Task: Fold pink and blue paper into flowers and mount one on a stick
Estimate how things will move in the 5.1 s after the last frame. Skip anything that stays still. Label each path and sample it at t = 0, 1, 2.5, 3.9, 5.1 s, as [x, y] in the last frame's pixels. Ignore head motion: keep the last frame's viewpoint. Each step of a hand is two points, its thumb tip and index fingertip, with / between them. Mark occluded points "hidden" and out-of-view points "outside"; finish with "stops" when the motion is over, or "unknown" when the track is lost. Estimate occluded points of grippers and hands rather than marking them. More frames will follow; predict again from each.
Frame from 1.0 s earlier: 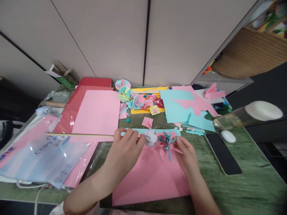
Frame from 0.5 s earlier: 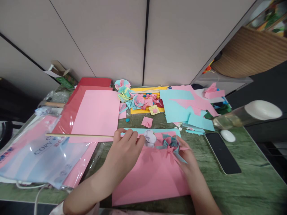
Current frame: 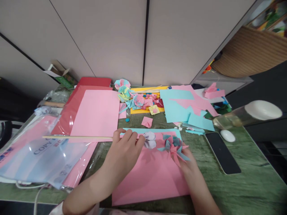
pink and blue paper flower: [174, 147] [173, 130] [170, 112] [165, 107] [166, 110]
white paper flower on a wooden stick: [100, 138] [64, 128] [58, 130] stops
left hand: [133, 141]/[138, 142] [84, 110]/[85, 114] [160, 112]/[159, 109] [157, 107]/[158, 103] [157, 109]/[158, 111]
right hand: [174, 146]/[176, 141] [177, 138]/[178, 139] [178, 122]/[178, 126] [175, 111]/[174, 124] [174, 113]/[175, 119]

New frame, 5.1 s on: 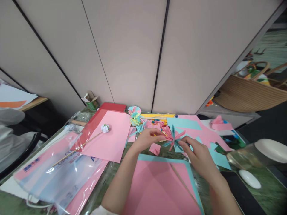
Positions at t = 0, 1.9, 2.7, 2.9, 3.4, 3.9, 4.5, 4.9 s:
pink and blue paper flower: [172, 139] [170, 143] [176, 146] [179, 145] [174, 137] [174, 137] [173, 136] [175, 139]
left hand: [166, 138]/[166, 139] [166, 137]/[164, 141] [180, 155]/[177, 133] [176, 146]/[177, 138] [169, 134]/[171, 134] [168, 133]/[169, 131] [171, 136]/[168, 129] [177, 145]/[174, 134]
right hand: [179, 142]/[181, 148] [192, 152]/[187, 139] [184, 140]/[182, 137] [186, 139]/[184, 134] [184, 140]/[184, 133] [183, 141]/[184, 133] [182, 142]/[180, 137] [183, 142]/[179, 137]

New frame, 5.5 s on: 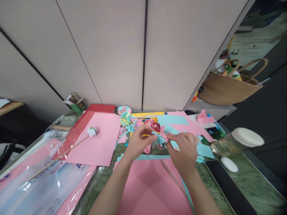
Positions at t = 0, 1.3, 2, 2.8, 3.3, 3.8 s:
pink and blue paper flower: [161, 136] [168, 141] [160, 135] [158, 138] [158, 142] [159, 138]
left hand: [157, 135]/[155, 132] [163, 143]/[164, 131] [158, 140]/[158, 128] [156, 137]/[157, 131] [155, 136]/[158, 136] [162, 142]/[160, 134]
right hand: [170, 138]/[166, 137] [175, 139]/[174, 138] [165, 142]/[167, 133] [164, 147]/[158, 140] [160, 149]/[158, 137] [168, 136]/[169, 130]

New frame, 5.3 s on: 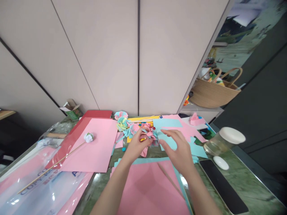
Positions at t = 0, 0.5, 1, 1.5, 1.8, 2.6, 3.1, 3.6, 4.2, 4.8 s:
pink and blue paper flower: [152, 137] [155, 146] [165, 163] [165, 173] [164, 172] [168, 169] [169, 171] [171, 180] [161, 173] [165, 181]
left hand: [153, 139]/[151, 133] [151, 156]/[152, 137] [167, 194]/[162, 148] [167, 173]/[174, 169] [166, 172]/[167, 174] [159, 173]/[169, 177] [161, 179]/[168, 180] [163, 187]/[170, 187] [151, 163]/[154, 170] [156, 171]/[161, 182]
right hand: [161, 140]/[160, 132] [165, 149]/[166, 143] [177, 167]/[174, 166] [180, 168]/[183, 173] [177, 170]/[178, 172] [181, 177]/[172, 182] [186, 190]/[174, 192] [185, 204]/[179, 204] [175, 178]/[164, 168] [180, 175]/[168, 177]

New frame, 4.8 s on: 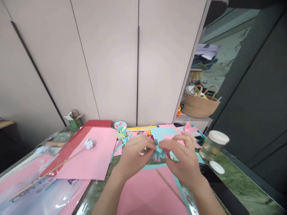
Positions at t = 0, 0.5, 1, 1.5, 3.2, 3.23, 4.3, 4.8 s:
pink and blue paper flower: [159, 152] [159, 153] [160, 150] [163, 151] [167, 152] [165, 151] [166, 156] [163, 157]
left hand: [152, 146]/[156, 152] [150, 148]/[157, 152] [155, 156]/[161, 160] [153, 152]/[157, 154] [155, 154]/[159, 155] [154, 153]/[158, 155] [155, 157]/[163, 156] [157, 156]/[161, 157]
right hand: [170, 150]/[161, 148] [171, 149]/[162, 152] [171, 152]/[164, 159] [172, 152]/[166, 160] [172, 161]/[170, 166] [172, 161]/[172, 166] [173, 153]/[167, 156] [171, 152]/[162, 154]

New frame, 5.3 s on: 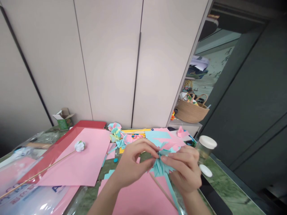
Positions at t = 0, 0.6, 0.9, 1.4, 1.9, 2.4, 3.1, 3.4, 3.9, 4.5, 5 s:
pink and blue paper flower: [162, 161] [154, 156] [156, 153] [157, 152] [150, 159] [153, 158] [155, 154] [154, 157] [155, 155] [156, 157] [155, 162]
left hand: [155, 159]/[160, 160] [152, 151]/[154, 149] [153, 153]/[156, 148] [152, 151]/[157, 150] [152, 147]/[151, 150] [153, 148]/[151, 152] [152, 143]/[152, 150] [151, 152]/[155, 151] [151, 148]/[154, 151] [153, 151]/[156, 156] [153, 153]/[156, 155]
right hand: [171, 157]/[163, 159] [161, 155]/[157, 157] [157, 158]/[152, 162] [157, 159]/[151, 163] [158, 156]/[153, 159] [154, 152]/[152, 145] [157, 148]/[159, 146] [155, 151]/[158, 151] [157, 150]/[157, 146] [160, 153]/[161, 152] [160, 154]/[158, 155]

